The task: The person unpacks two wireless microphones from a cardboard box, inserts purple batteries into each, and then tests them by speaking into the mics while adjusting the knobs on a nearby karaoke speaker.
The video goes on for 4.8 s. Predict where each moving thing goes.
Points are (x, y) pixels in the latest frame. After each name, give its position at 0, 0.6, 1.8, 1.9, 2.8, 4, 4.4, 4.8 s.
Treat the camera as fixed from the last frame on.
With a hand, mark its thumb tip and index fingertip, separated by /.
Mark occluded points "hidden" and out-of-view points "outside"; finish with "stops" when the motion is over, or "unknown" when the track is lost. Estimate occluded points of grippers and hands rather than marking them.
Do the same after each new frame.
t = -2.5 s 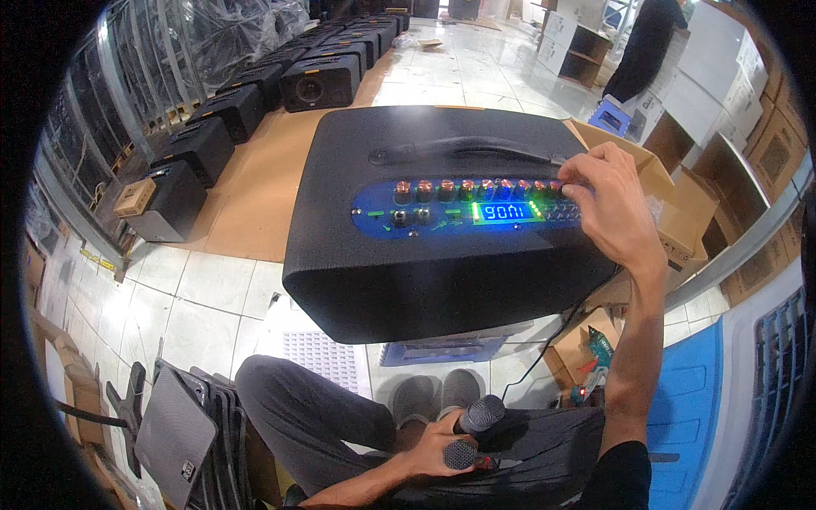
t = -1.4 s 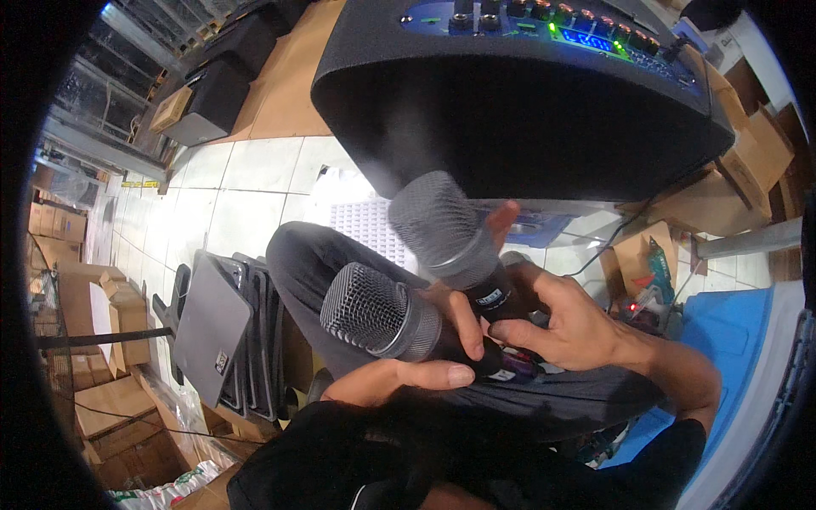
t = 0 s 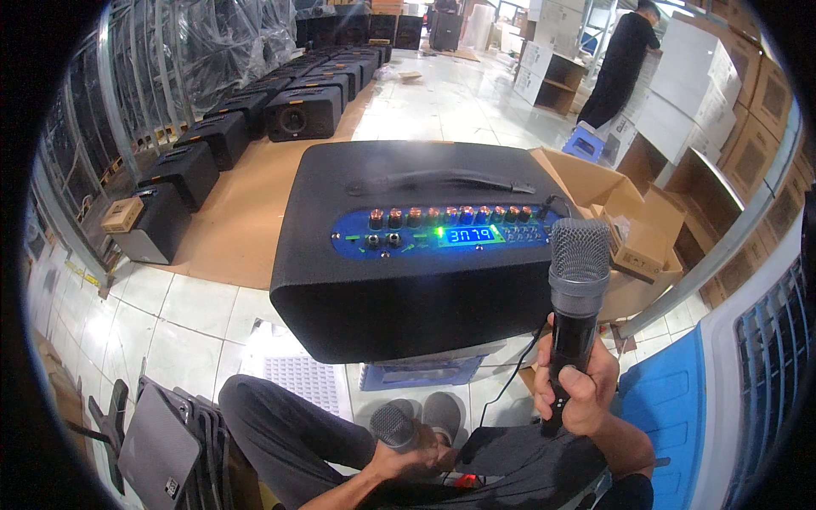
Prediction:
wireless microphone with grey mesh head: (574, 319) (577, 318) (594, 311) (595, 312) (589, 310) (390, 419) (493, 430) (474, 431)
wireless microphone with grey mesh head: (398, 431) (412, 428) (431, 431) (431, 433) (431, 432) (445, 484) (440, 441) (494, 475)
left hand: (432, 451)/(422, 446) (436, 451)/(432, 432) (440, 465)/(446, 417) (438, 466)/(445, 419) (436, 464)/(443, 408) (458, 488)/(461, 443) (503, 453)/(484, 407) (496, 459)/(478, 419)
right hand: (563, 365)/(548, 346) (570, 363)/(550, 339) (612, 331)/(569, 284) (610, 331)/(568, 286) (611, 331)/(570, 282) (522, 378)/(511, 363) (411, 208)/(416, 187) (390, 219)/(384, 201)

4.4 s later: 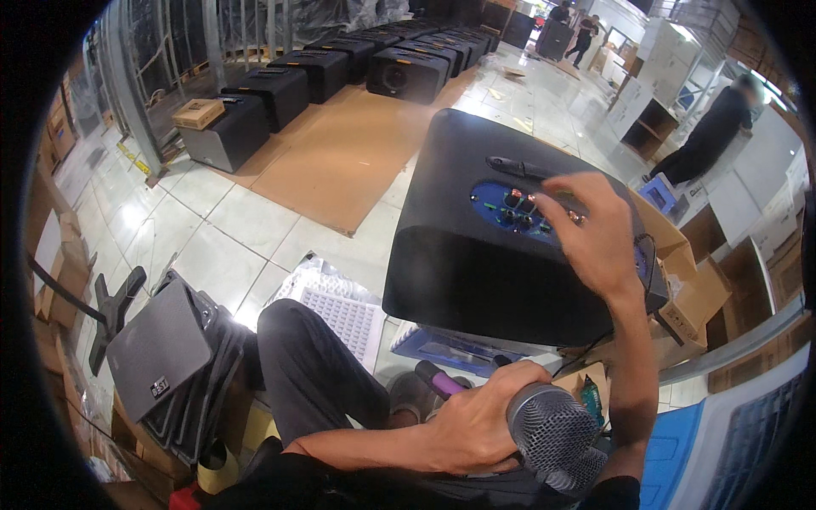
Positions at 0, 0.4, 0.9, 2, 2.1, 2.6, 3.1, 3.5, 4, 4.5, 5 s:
wireless microphone with grey mesh head: (542, 418) (518, 416) (498, 424) (502, 430) (502, 431) (504, 430) (504, 430) (507, 432) (505, 432) (460, 430) (460, 420)
wireless microphone with grey mesh head: (491, 417) (522, 462) (520, 466) (524, 470) (524, 470) (527, 472) (528, 472) (530, 473) (528, 474) (491, 474) (488, 461)
left hand: (539, 443)/(545, 394) (527, 448)/(527, 406) (510, 446)/(516, 394) (508, 461)/(506, 383) (508, 460)/(508, 382) (511, 457)/(510, 382) (503, 460)/(508, 382) (501, 467)/(515, 390) (503, 466)/(513, 387) (512, 447)/(515, 412) (511, 438)/(495, 389)
right hand: (546, 199)/(553, 183) (521, 201)/(519, 183) (514, 207)/(520, 188) (516, 204)/(519, 184) (516, 204)/(518, 185) (523, 206)/(518, 191) (518, 203)/(520, 184) (518, 203)/(519, 188) (520, 207)/(520, 189) (579, 185)/(580, 178) (634, 250)/(638, 221)

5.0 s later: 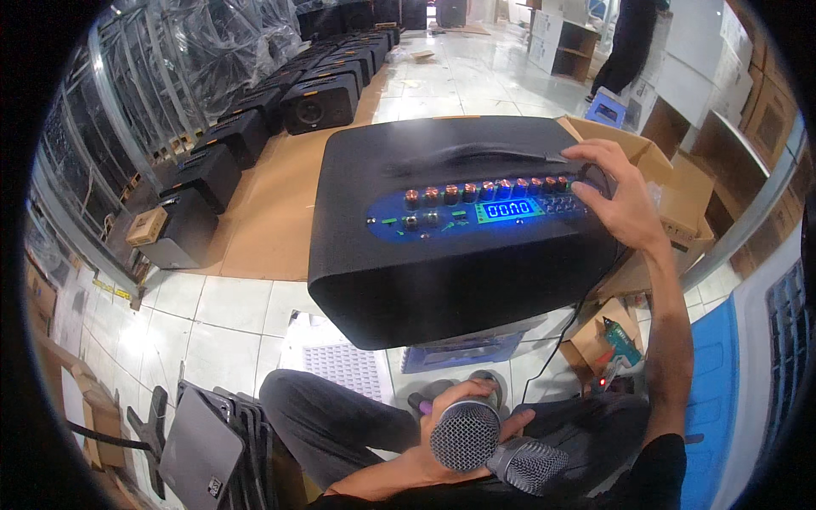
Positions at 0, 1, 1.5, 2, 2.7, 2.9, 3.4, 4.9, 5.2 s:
wireless microphone with grey mesh head: (467, 430) (469, 439) (469, 444) (478, 444) (478, 444) (473, 447) (464, 441) (384, 440) (381, 437)
wireless microphone with grey mesh head: (510, 459) (516, 464) (518, 468) (525, 466) (438, 434) (431, 435) (454, 443) (448, 494) (445, 493)
left hand: (527, 429)/(491, 388) (530, 423)/(482, 386) (528, 423)/(480, 390) (530, 422)/(484, 397) (527, 433)/(483, 408) (521, 418)/(482, 405) (514, 410)/(484, 409) (466, 455)/(400, 394) (465, 461)/(394, 400)
right hand: (581, 188)/(573, 155) (567, 185)/(561, 163) (572, 186)/(561, 162) (622, 139)/(621, 127) (600, 167)/(604, 166) (602, 166)/(604, 166) (604, 162)/(607, 163) (606, 154)/(608, 159) (606, 154)/(607, 156)

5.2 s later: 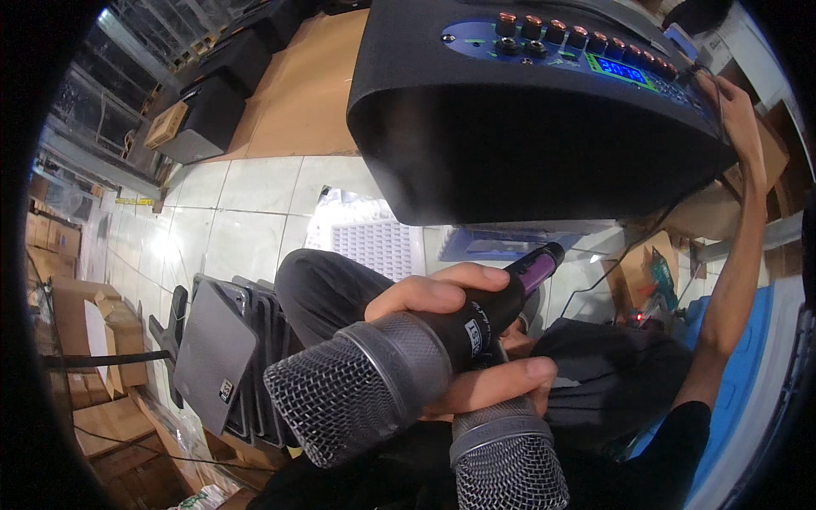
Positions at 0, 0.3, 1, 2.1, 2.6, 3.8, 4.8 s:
wireless microphone with grey mesh head: (427, 347) (427, 346) (421, 356) (420, 367) (472, 374) (517, 381) (518, 373)
wireless microphone with grey mesh head: (505, 440) (507, 435) (510, 439) (512, 440) (558, 415) (571, 405) (580, 400)
left hand: (530, 390)/(459, 291) (531, 394)/(468, 288) (548, 379)/(469, 286) (542, 372)/(491, 301) (572, 343)/(510, 294) (591, 340)/(540, 328) (592, 331)/(537, 311)
right hand: (701, 72)/(697, 77) (700, 78)/(700, 80) (699, 75)/(697, 84) (700, 74)/(698, 82) (699, 75)/(698, 85) (642, 52)/(633, 20) (620, 57)/(605, 16)

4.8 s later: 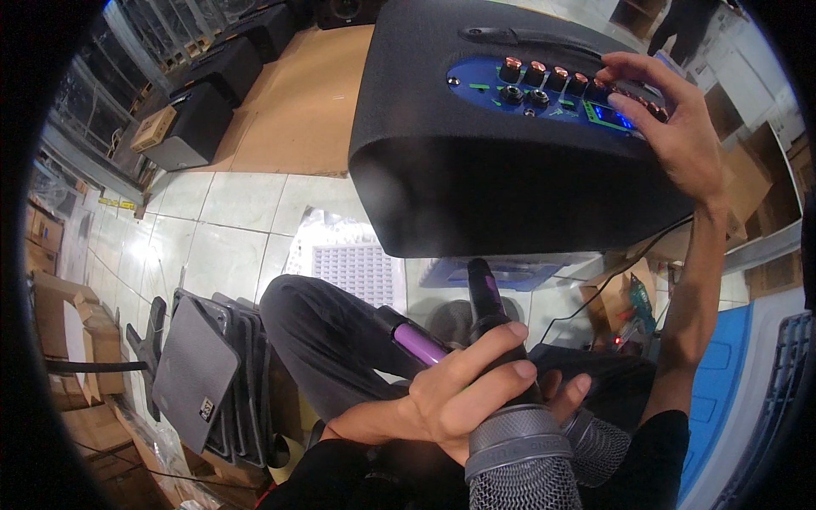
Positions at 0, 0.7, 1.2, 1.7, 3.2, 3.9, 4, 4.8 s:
wireless microphone with grey mesh head: (567, 430) (566, 438) (566, 441) (569, 444) (567, 448) (573, 451) (573, 452) (569, 441)
left hand: (577, 367)/(529, 353) (578, 375)/(521, 363) (574, 372)/(530, 362) (571, 374)/(531, 364) (573, 379)/(538, 377) (575, 381)/(542, 377) (575, 382)/(542, 377) (576, 386)/(531, 349)
right hand: (617, 102)/(606, 60) (599, 99)/(594, 67) (584, 90)/(572, 56) (601, 99)/(594, 65) (638, 100)/(624, 69) (624, 109)/(611, 72) (624, 109)/(610, 72) (647, 99)/(629, 70)

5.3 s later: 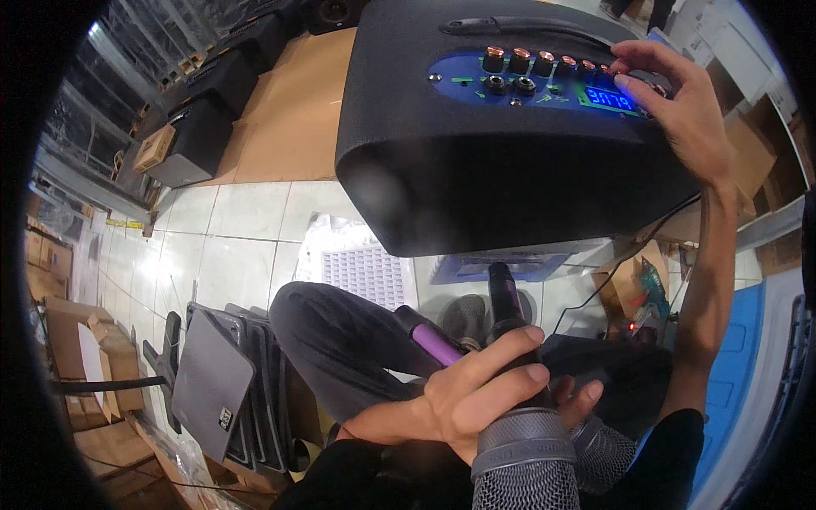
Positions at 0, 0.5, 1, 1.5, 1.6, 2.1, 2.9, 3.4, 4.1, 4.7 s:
right hand: (626, 81)/(615, 54) (638, 77)/(620, 47) (652, 64)/(638, 40) (648, 89)/(634, 59) (642, 88)/(629, 58) (661, 88)/(649, 50) (654, 90)/(643, 54) (657, 87)/(646, 58) (593, 70)/(574, 44) (574, 66)/(556, 38)

